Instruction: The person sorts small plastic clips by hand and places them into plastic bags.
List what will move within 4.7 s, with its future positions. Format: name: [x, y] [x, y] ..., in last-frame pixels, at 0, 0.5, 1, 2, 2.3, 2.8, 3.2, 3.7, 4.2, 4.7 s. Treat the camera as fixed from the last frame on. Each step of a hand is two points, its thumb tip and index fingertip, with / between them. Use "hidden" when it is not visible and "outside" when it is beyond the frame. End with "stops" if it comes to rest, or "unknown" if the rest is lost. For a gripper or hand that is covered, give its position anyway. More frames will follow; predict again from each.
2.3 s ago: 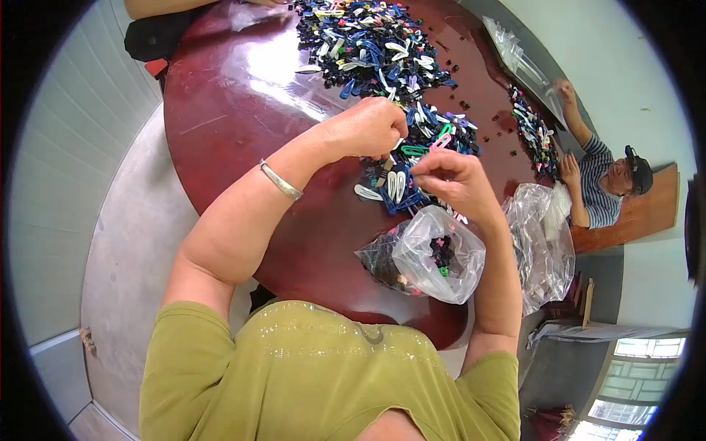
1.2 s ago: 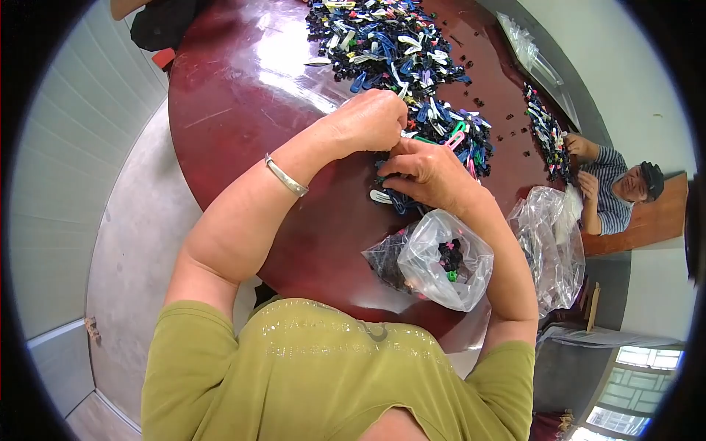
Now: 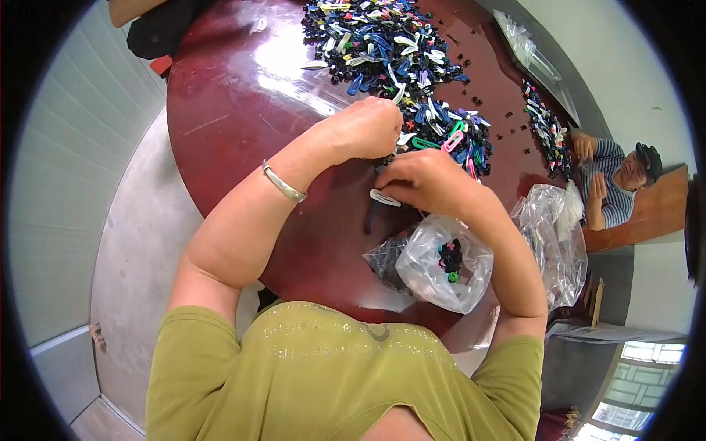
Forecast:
small pink claw clip: hidden hidden hidden hidden hidden hidden [467, 220] [457, 242] stops
small black claw clip: [381, 170] [470, 241] hidden hidden hidden hidden hidden hidden hidden hidden
left hand: [389, 132]/[388, 135] [407, 141]/[410, 146] [409, 129]/[414, 131] [407, 175]/[419, 161] [396, 152]/[403, 146] [404, 165]/[413, 155] [397, 150]/[400, 146] [395, 153]/[390, 150] [403, 173]/[399, 161] [402, 180]/[399, 170]
right hand: [389, 192]/[382, 183] [478, 245]/[475, 229] [393, 184]/[386, 169] [448, 192]/[449, 186] [440, 183]/[440, 173] [427, 186]/[431, 177] [473, 223]/[473, 214] [430, 178]/[434, 171] [448, 183]/[452, 181] [455, 199]/[457, 193]

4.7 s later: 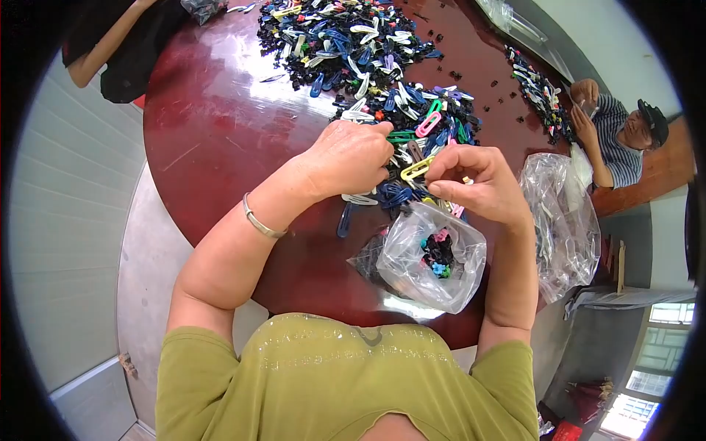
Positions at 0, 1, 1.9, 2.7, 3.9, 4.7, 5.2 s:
left hand: [377, 175]/[372, 165] [371, 156]/[370, 152] [374, 155]/[375, 150] [390, 169]/[386, 162] [370, 140]/[373, 134] [361, 169]/[366, 154] [376, 142]/[375, 134]
right hand: [430, 188]/[432, 180] [424, 160]/[426, 156] [460, 261]/[456, 248] [455, 244]/[456, 236] [456, 264]/[456, 246] [407, 175]/[406, 165] [403, 169]/[408, 161]

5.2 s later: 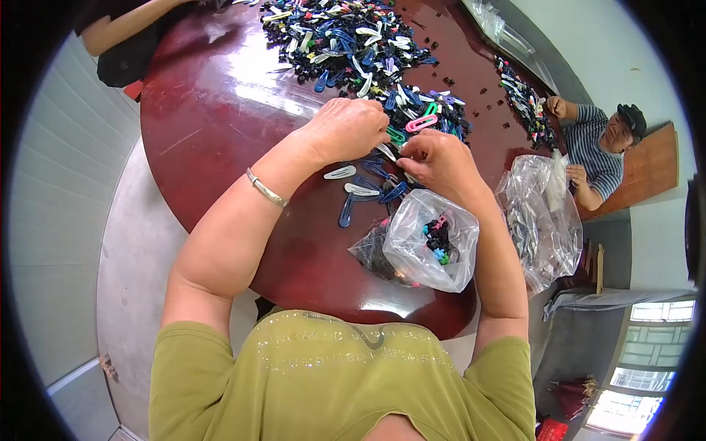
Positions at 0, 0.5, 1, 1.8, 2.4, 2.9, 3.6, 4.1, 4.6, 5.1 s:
dark green snap hair clip: [395, 137] [395, 137] [395, 137] [394, 136] hidden hidden [398, 118] [391, 107] [386, 113] [383, 103]
left hand: [378, 138]/[377, 130] [372, 132]/[373, 130] [367, 117]/[371, 116] [388, 141]/[390, 128] [384, 158]/[385, 145] [384, 157]/[381, 155] [390, 128]/[386, 115] [382, 117]/[369, 115] [382, 124]/[370, 116] [377, 113]/[372, 105]
right hand: [403, 164]/[407, 157] [461, 199]/[463, 184] [401, 140]/[403, 134] [460, 199]/[459, 192] [402, 127]/[402, 120] [409, 130]/[413, 126] [435, 170]/[435, 162] [385, 151]/[380, 138] [413, 157]/[413, 150] [420, 162]/[416, 156]

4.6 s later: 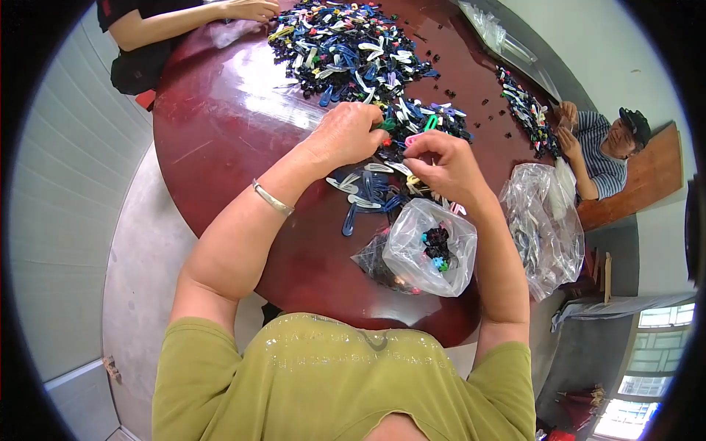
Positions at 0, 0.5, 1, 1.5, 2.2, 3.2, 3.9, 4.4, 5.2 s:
dark green snap hair clip: [385, 126] [382, 117] [379, 114] [382, 127] [386, 132] [380, 182] stops
left hand: [383, 136]/[371, 129] [378, 126]/[374, 118] [375, 122]/[371, 114] [377, 135]/[372, 125] [376, 135]/[374, 124] [352, 116]/[346, 116] [372, 148]/[367, 146] [389, 143]/[388, 141] [374, 145]/[373, 141]
right hand: [412, 168]/[413, 161] [419, 173]/[415, 167] [392, 152]/[391, 145] [443, 210]/[442, 202] [401, 167]/[399, 154] [374, 142]/[373, 137] [453, 198]/[451, 190] [403, 149]/[402, 140] [449, 204]/[450, 197]

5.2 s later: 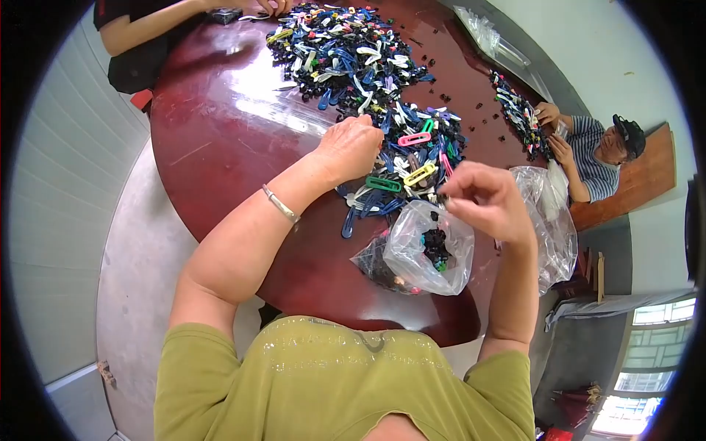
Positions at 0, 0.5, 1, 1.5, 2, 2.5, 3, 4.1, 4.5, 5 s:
small orange flower claw clip: hidden hidden [386, 155] [444, 176] [424, 245] stops
left hand: [372, 148]/[371, 145] [382, 159]/[384, 157] [369, 146]/[369, 143] [369, 149]/[369, 148] [386, 135]/[393, 138] [377, 127]/[381, 127] [372, 122]/[374, 119] [375, 149]/[375, 152] [371, 143]/[374, 146] [370, 139]/[372, 142]
right hand: [448, 206]/[448, 200] [398, 147]/[392, 140] [394, 157]/[393, 150] [449, 182]/[445, 170] [412, 183]/[410, 176] [357, 190]/[355, 177] [360, 185]/[352, 174] [399, 179]/[395, 171] [393, 167]/[393, 160] [444, 214]/[444, 204]

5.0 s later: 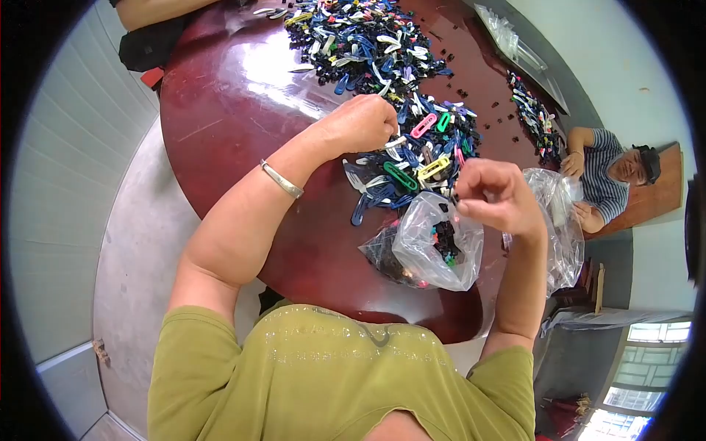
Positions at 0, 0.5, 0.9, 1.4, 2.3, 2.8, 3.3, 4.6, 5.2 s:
clear plastic bag of small clips: [428, 243] [428, 243] [428, 243] [428, 243] [428, 243] [428, 243] [439, 246] [537, 156] [536, 172]
left hand: [387, 127]/[388, 130] [387, 122]/[390, 125] [386, 121]/[389, 122] [390, 128]/[392, 132] [393, 128]/[391, 129] [437, 222]/[421, 198] [446, 209]/[455, 197] [461, 160]/[456, 173] [455, 159]/[453, 170]
right hand: [459, 208]/[459, 197] [380, 174]/[374, 162] [380, 165]/[380, 159] [436, 172]/[437, 167] [444, 187]/[449, 185] [474, 246]/[476, 220] [472, 266]/[484, 234] [554, 164]/[557, 153] [544, 191]/[565, 186]

